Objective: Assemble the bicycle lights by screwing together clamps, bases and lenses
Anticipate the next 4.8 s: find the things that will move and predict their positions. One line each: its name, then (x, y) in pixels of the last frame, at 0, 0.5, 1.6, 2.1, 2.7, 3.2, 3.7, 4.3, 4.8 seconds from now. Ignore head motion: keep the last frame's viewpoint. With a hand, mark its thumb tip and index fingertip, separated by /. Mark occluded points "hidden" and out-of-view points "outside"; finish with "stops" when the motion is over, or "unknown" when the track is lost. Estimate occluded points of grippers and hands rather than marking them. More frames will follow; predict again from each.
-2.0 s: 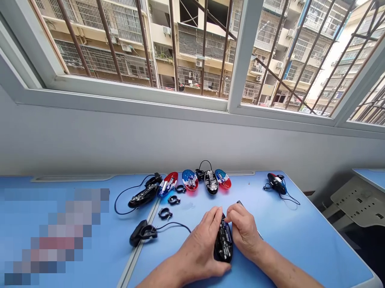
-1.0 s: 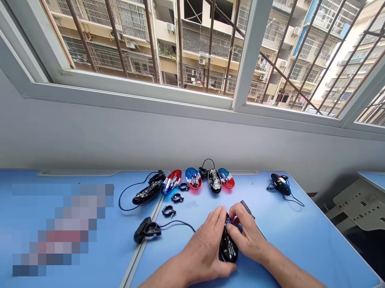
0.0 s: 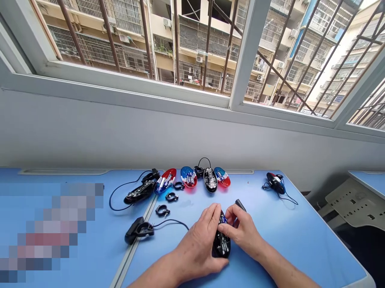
black oval bicycle light base: (221, 238) (223, 236) (222, 236) (220, 232) stops
small battery: (223, 222) (223, 219) (223, 218) (227, 219) (230, 220) (232, 211) (229, 180) (221, 177) (223, 179)
left hand: (220, 258)/(225, 205) (216, 253)/(223, 204) (219, 255)/(225, 204) (218, 254)/(221, 204) (217, 252)/(218, 201) (216, 255)/(217, 205) stops
right hand: (219, 227)/(227, 223) (221, 220)/(226, 224) (217, 219)/(227, 222) (226, 208)/(229, 213) (230, 213)/(225, 214) (235, 203)/(236, 205) (232, 182)/(232, 182) (224, 178)/(221, 177) (223, 179)/(222, 180)

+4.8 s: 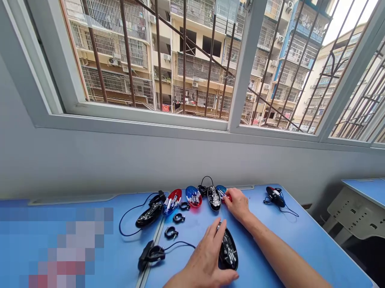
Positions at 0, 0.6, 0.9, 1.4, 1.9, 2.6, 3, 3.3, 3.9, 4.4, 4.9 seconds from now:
black oval bicycle light base: (228, 249) (228, 248) (229, 249) (230, 251) (232, 242) (233, 240) (233, 235) (231, 236) (232, 238) (232, 241) (233, 247)
left hand: (230, 279)/(226, 221) outside/(223, 218) (227, 286)/(225, 219) (220, 275)/(229, 222) (218, 251)/(225, 233) (226, 257)/(228, 234) (225, 251)/(226, 240) (226, 250)/(227, 236) (228, 251)/(228, 237) (226, 247)/(227, 241) (225, 249)/(227, 245)
right hand: (226, 196)/(225, 197) (236, 236)/(233, 228) (232, 262)/(229, 225) outside/(228, 223) (236, 264)/(229, 224) (238, 257)/(231, 224) (237, 232)/(235, 229) (239, 226)/(235, 231) (241, 220)/(236, 232) (239, 236)/(234, 229) (241, 255)/(230, 235)

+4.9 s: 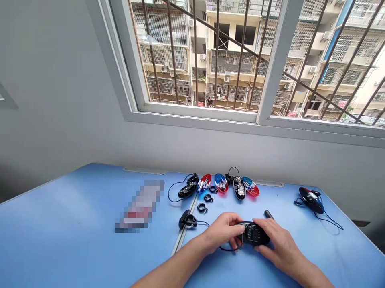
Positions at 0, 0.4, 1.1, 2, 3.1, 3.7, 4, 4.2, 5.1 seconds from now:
black oval bicycle light base: (254, 234) (252, 232) (253, 234) (253, 247) (252, 248) (257, 237) (259, 236) (259, 234) (279, 218)
black wired switch with clamp: (187, 220) (187, 220) (187, 220) hidden hidden (243, 230) (246, 228) (245, 228) (236, 214)
left hand: (245, 232)/(248, 230) (246, 236)/(249, 229) (239, 239)/(250, 225) (201, 233)/(218, 221) unknown
right hand: (261, 244)/(252, 223) (260, 242)/(254, 227) (258, 248)/(254, 227) (256, 261)/(254, 244) (261, 267)/(246, 242) (256, 265)/(251, 216) (259, 252)/(249, 217) (260, 246)/(250, 221) (281, 228)/(273, 206)

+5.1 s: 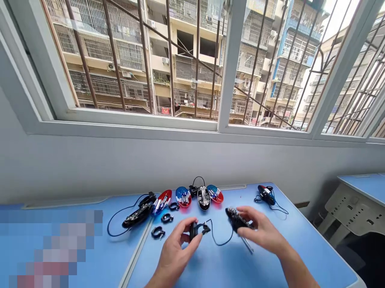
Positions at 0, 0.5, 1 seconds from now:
black oval bicycle light base: (238, 222) (254, 190) (250, 197)
black wired switch with clamp: (197, 230) (234, 211) (236, 190)
left hand: (200, 233)/(197, 222) (235, 212)/(237, 208) (239, 191)/(236, 186)
right hand: (240, 231)/(233, 212) (252, 193)/(255, 181) (249, 202)/(250, 190)

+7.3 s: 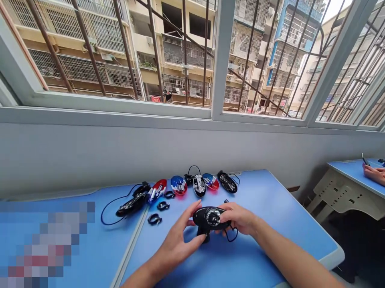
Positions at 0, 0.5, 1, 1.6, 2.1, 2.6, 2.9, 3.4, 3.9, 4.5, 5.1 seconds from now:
black bicycle light with red-blue lens: (211, 218) (209, 213) (212, 213) (213, 209) stops
black wired switch with clamp: (203, 234) (201, 235) (202, 234) (200, 233) (193, 235) (193, 231) (193, 229) (191, 230) (192, 227) (188, 227) (186, 223)
black-handled screwdriver: (236, 213) (236, 213) (236, 213) (236, 213) (236, 213) (236, 213) (236, 213) (236, 213) (236, 212) (236, 206) (236, 204)
left hand: (199, 233)/(201, 203) (203, 233)/(200, 205) (201, 237)/(201, 202) (200, 234)/(208, 223) (198, 228)/(200, 228) (199, 215)/(198, 226) (198, 218)/(197, 226) (198, 222)/(195, 227) (197, 226)/(195, 226) (194, 214)/(192, 221) (192, 232)/(190, 221)
right hand: (219, 222)/(213, 221) (213, 208)/(208, 219) (213, 210)/(213, 218) (215, 210)/(215, 210) (221, 205)/(219, 201) (235, 197)/(233, 200) (236, 196)/(234, 200) (235, 200)/(233, 203) (239, 215)/(238, 213) (242, 205)/(239, 207) (241, 205)/(238, 207)

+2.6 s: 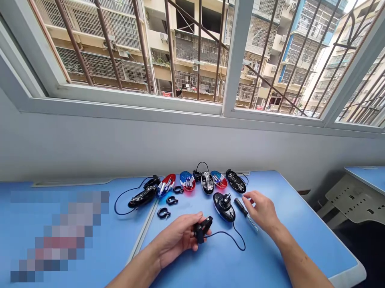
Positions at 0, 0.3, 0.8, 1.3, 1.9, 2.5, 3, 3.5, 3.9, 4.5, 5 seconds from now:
black wired switch with clamp: (202, 229) (202, 227) (200, 228) (201, 225) (196, 224) (195, 219) (200, 228) (201, 228) (202, 231) (201, 230) (203, 235)
black-handled screwdriver: (246, 214) (246, 214) (246, 214) (245, 213) (245, 207) (245, 204) (246, 195) (211, 207) (216, 206) (214, 208) (213, 214)
left hand: (209, 213)/(206, 223) (208, 216)/(206, 224) (207, 220)/(204, 225) (207, 225)/(204, 224) (203, 211)/(200, 218) (201, 230)/(198, 218) (204, 237)/(204, 227) (203, 235)/(204, 230) (202, 237)/(205, 233) (205, 240)/(207, 230) (204, 243)/(208, 238)
right hand: (245, 197)/(242, 200) (246, 197)/(243, 200) (244, 200)/(242, 203) (248, 215)/(246, 213) (250, 206)/(247, 207) (249, 205)/(246, 207) (247, 192)/(245, 183) (218, 205)/(222, 180) (222, 205)/(221, 185) (220, 210)/(218, 190) (223, 210)/(215, 193)

